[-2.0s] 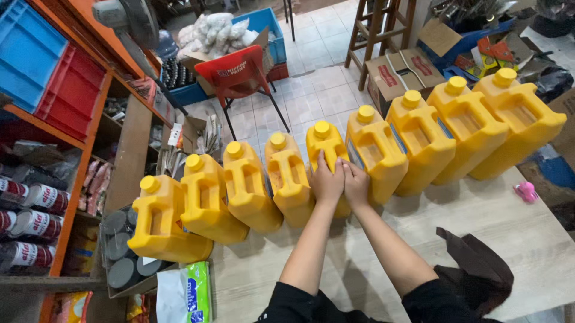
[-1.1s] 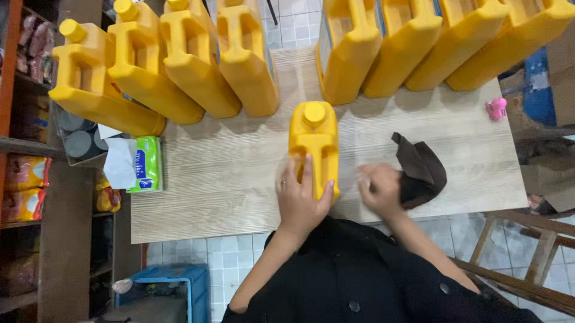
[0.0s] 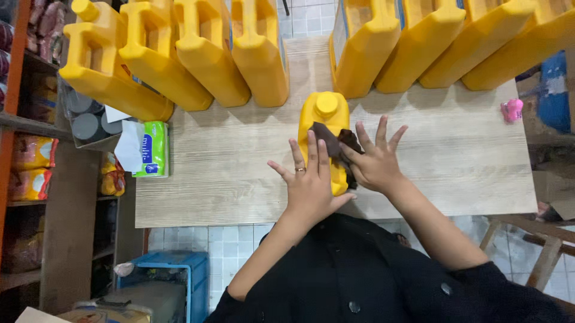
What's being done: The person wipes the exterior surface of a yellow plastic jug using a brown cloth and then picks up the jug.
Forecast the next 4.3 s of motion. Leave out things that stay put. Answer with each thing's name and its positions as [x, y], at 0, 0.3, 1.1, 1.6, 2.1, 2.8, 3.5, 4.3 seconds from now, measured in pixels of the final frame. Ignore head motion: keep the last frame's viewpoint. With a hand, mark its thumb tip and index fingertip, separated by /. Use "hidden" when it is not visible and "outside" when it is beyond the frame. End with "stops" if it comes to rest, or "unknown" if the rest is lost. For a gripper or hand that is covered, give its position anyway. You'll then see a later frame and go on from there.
yellow plastic jug: [324, 136] [325, 135] [322, 148] [325, 142] [324, 140] [323, 136] [326, 138] [326, 141]
brown cloth: [340, 148] [346, 149] [351, 141] [325, 117] [350, 116] [353, 130] [351, 185] [347, 178]
left hand: [349, 199]/[322, 141] [358, 198]/[310, 159] [365, 195]/[326, 138] [365, 192]/[327, 136] [363, 193]/[327, 137] [367, 194]/[325, 140] [342, 229]/[308, 154] [340, 231]/[323, 157]
right hand: [353, 158]/[336, 144] [323, 178]/[305, 168] [305, 119]/[300, 120] [342, 137]/[324, 124] [322, 83]/[315, 90] [360, 141]/[348, 122] [337, 219]/[311, 188] [325, 210]/[319, 203]

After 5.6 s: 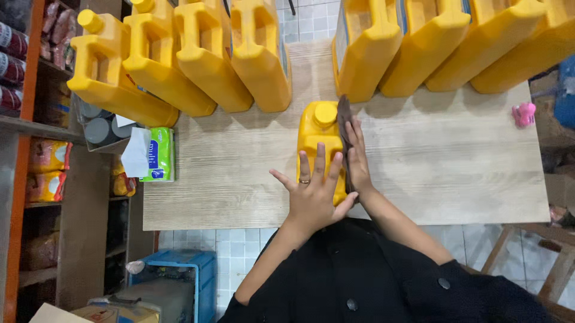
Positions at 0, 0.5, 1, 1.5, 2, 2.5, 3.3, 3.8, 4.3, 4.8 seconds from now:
yellow plastic jug: [322, 148] [322, 151] [307, 152] [274, 155] [282, 154] [293, 157] [293, 154] stops
brown cloth: [346, 139] [368, 162] [388, 155] [369, 155] [369, 155] [374, 151] [322, 180] [324, 177] [329, 172] [324, 172]
left hand: [354, 193]/[342, 154] [367, 180]/[347, 124] [319, 170]/[314, 134] [254, 166]/[242, 122] [236, 175]/[232, 135] [277, 179]/[260, 142] [288, 203]/[278, 152] [287, 203]/[275, 152] [268, 178]/[272, 149] [269, 175]/[276, 150]
right hand: [349, 147]/[347, 122] [396, 134]/[396, 130] [370, 143]/[363, 139] [310, 157]/[325, 137] [323, 151]/[333, 134] [349, 153]/[364, 133] [300, 199]/[289, 184] [293, 200]/[276, 188] [276, 197]/[264, 182] [281, 203]/[262, 193]

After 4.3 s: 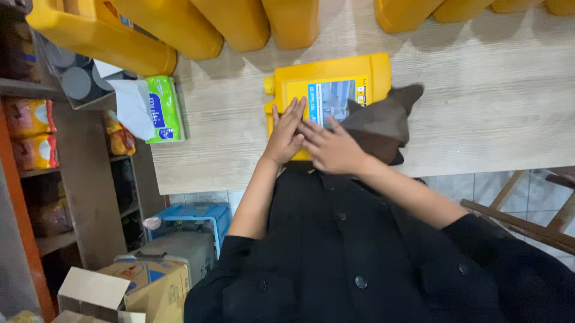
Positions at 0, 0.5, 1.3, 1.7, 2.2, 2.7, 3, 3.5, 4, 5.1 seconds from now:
yellow plastic jug: [330, 103] [332, 103] [328, 109] [325, 111] [326, 112] [323, 112] [326, 111] [320, 110] [324, 112] [325, 112]
brown cloth: [379, 126] [374, 126] [378, 88] [367, 62] [358, 57] [340, 62] [328, 69] [362, 77] [334, 85] [312, 85]
left hand: [305, 136]/[306, 100] [307, 133]/[311, 100] [356, 143]/[335, 108] [356, 144]/[334, 111] [356, 142]/[333, 108] [353, 142]/[341, 113] [353, 144]/[339, 115] [342, 153]/[336, 130] [324, 163]/[333, 150] [316, 161]/[329, 150]
right hand: [312, 157]/[296, 140] [318, 163]/[297, 154] [347, 83]/[333, 64] [306, 82]/[290, 68] [295, 89]/[276, 74] [288, 112]/[271, 108] [275, 115]/[260, 107] [325, 133]/[303, 128] [285, 137]/[267, 129] [265, 122]/[257, 113]

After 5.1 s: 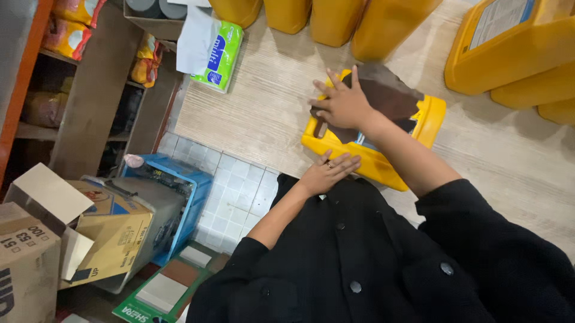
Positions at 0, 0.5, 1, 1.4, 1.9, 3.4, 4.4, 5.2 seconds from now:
brown cloth: [377, 100] [383, 106] [374, 101] [375, 101] [427, 111] [444, 94] [444, 159] [453, 156]
left hand: [342, 170]/[360, 164] [340, 169]/[343, 149] [333, 158]/[327, 130] [332, 154]/[321, 126] [347, 149]/[344, 120] [348, 148]/[353, 122] [352, 143]/[356, 118] [352, 142]/[357, 118]
right hand: [316, 114]/[310, 103] [327, 127]/[323, 119] [318, 123]/[312, 115] [319, 117]/[316, 109] [389, 149]/[389, 134] [419, 113]/[419, 101] [432, 171]/[473, 162] [386, 180]/[400, 146]

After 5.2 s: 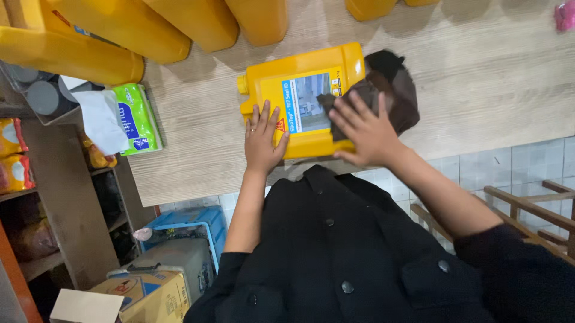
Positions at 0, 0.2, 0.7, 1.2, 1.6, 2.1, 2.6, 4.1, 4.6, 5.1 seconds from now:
brown cloth: [382, 97] [380, 93] [377, 113] [364, 130] [350, 89] [363, 116] [333, 94] [335, 73] [316, 90] [313, 82]
left hand: [287, 132]/[279, 107] [287, 133]/[279, 108] [288, 134]/[279, 108] [282, 133]/[279, 110] [280, 133]/[279, 110] [279, 135]/[278, 111] [282, 143]/[262, 110] [264, 143]/[242, 118] [241, 148]/[225, 119] [236, 151]/[220, 125]
right hand: [334, 153]/[330, 114] [342, 115]/[334, 94] [351, 155]/[339, 142] [307, 146]/[296, 124] [312, 96]/[305, 78] [339, 154]/[327, 144] [270, 115]/[261, 96] [272, 79]/[268, 63] [278, 149]/[260, 141] [253, 137]/[243, 127]

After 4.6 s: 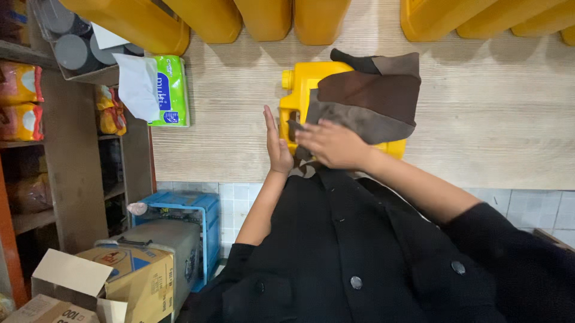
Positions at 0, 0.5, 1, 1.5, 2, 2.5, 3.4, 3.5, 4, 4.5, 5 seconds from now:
yellow plastic jug: [343, 110] [342, 113] [343, 115] [345, 110] [347, 108] [345, 109] [348, 110] [346, 113] [346, 114] [349, 114] [366, 113]
brown cloth: [364, 99] [358, 91] [366, 102] [382, 105] [435, 105] stops
left hand: [280, 141]/[266, 109] [274, 143]/[260, 114] [264, 143]/[258, 107] [301, 138]/[292, 105] [309, 152]/[292, 116] [312, 160]/[288, 125] [319, 159]/[262, 132] [320, 160]/[263, 134] [298, 128]/[270, 111] [327, 116]/[286, 86] [343, 120]/[305, 92]
right hand: [312, 149]/[295, 138] [287, 132]/[278, 120] [318, 167]/[306, 159] [334, 158]/[323, 147] [413, 132]/[418, 111] [373, 170]/[408, 135] [336, 135]/[323, 90] [319, 127]/[306, 82] [293, 102]/[288, 71] [295, 102]/[291, 75] [318, 100]/[309, 71]

